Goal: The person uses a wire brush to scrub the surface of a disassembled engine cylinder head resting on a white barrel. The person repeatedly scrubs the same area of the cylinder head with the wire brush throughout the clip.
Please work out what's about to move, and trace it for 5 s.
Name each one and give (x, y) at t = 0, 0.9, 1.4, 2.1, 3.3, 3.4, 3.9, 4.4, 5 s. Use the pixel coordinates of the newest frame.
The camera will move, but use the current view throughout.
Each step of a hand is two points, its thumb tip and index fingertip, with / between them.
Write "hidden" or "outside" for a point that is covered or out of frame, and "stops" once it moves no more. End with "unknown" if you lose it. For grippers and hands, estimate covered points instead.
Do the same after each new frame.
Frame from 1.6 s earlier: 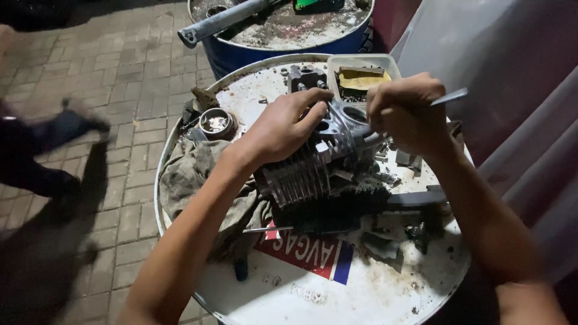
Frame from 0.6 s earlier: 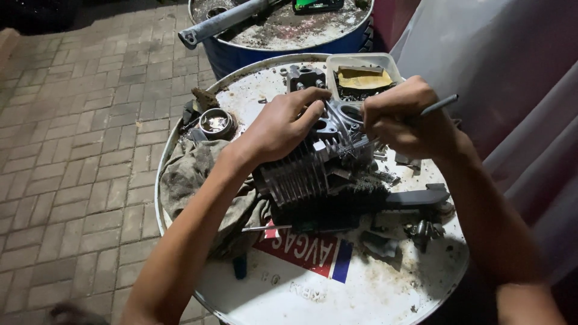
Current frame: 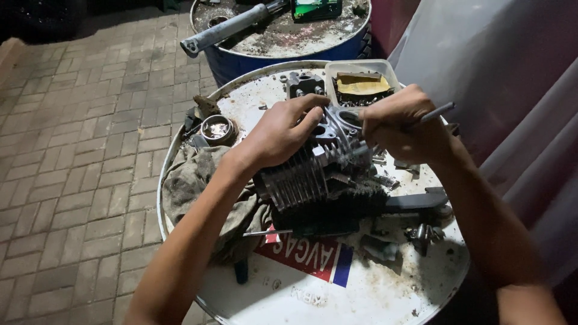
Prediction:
thin metal-handled wire brush: (403, 127) (403, 126) (402, 122) (402, 126) (398, 123) (400, 124) (398, 118) (395, 130) (406, 110)
right hand: (366, 124)/(375, 148) (365, 125)/(366, 145) (365, 123)/(368, 143) (365, 129)/(371, 146) (362, 123)/(360, 141) (363, 127)/(361, 144) (366, 119)/(367, 140) (363, 128)/(365, 147) (379, 96)/(359, 96)

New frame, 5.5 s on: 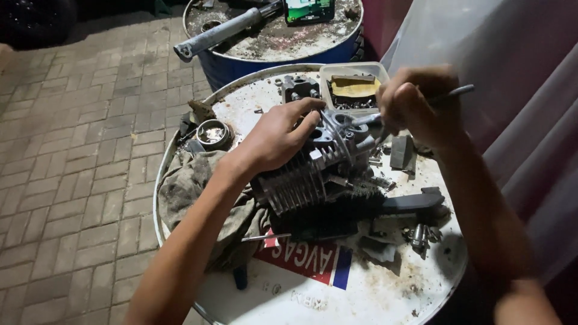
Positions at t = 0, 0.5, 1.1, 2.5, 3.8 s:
thin metal-handled wire brush: (411, 106) (385, 123) (390, 158) (449, 105) (382, 136)
right hand: (403, 85)/(387, 112) (374, 103)/(359, 128) (355, 147)/(353, 164) (487, 58)/(432, 72) (355, 121)/(356, 144)

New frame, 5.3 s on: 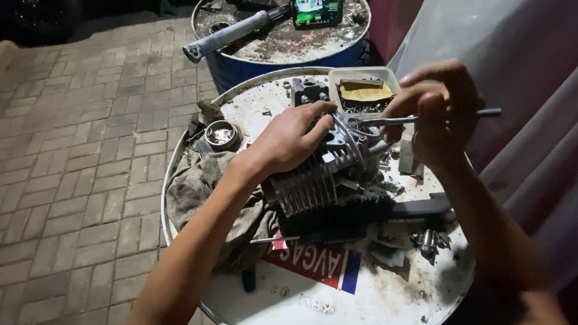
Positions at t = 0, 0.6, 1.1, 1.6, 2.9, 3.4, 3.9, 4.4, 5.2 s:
thin metal-handled wire brush: (424, 118) (401, 141) (382, 134) (388, 137) (422, 129) (392, 125) (395, 124) (396, 120) (408, 125)
right hand: (428, 98)/(406, 90) (363, 133)/(373, 152) (355, 140)/(361, 140) (354, 145)/(355, 143) (421, 120)/(400, 136) (370, 102)/(368, 151) (377, 89)/(372, 141) (382, 96)/(374, 144) (381, 108)/(377, 133)

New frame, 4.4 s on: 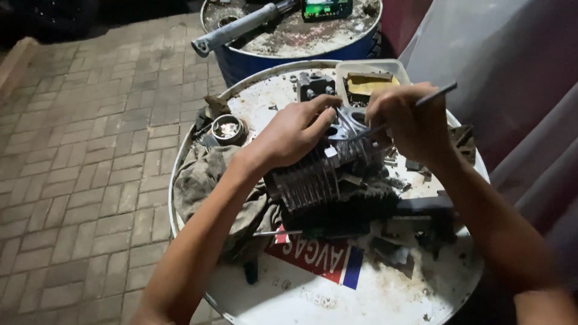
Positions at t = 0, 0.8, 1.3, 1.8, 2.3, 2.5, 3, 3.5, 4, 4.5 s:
thin metal-handled wire brush: (399, 114) (412, 119) (407, 133) (414, 132) (402, 127) (407, 128) (410, 131) (398, 138) (409, 134) (400, 131)
right hand: (384, 89)/(376, 138) (385, 101)/(380, 128) (376, 119)/(374, 142) (381, 123)/(377, 147) (373, 110)/(371, 136) (378, 118)/(374, 142) (376, 119)/(375, 146) (363, 134)/(363, 142) (373, 123)/(372, 147) (371, 123)/(372, 145)

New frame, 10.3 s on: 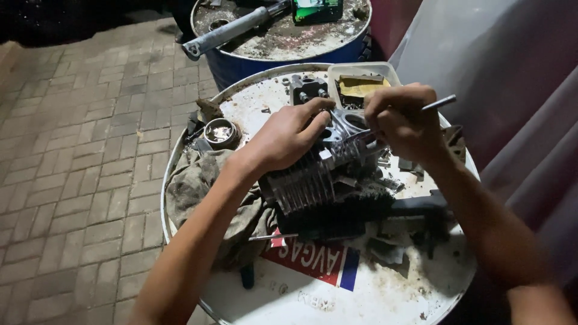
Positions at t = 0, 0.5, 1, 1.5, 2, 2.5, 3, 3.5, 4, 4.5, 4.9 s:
thin metal-handled wire brush: (397, 120) (399, 123) (402, 125) (402, 120) (400, 124) (398, 140) (398, 136) (381, 186) (396, 179) (383, 189) (398, 179)
right hand: (371, 116)/(372, 135) (370, 121)/(372, 140) (368, 123)/(371, 143) (370, 113)/(370, 134) (370, 117)/(373, 138) (362, 134)/(372, 156) (360, 124)/(371, 146) (341, 165)/(349, 176) (362, 170)/(349, 175) (345, 175)/(346, 180) (360, 168)/(357, 180)

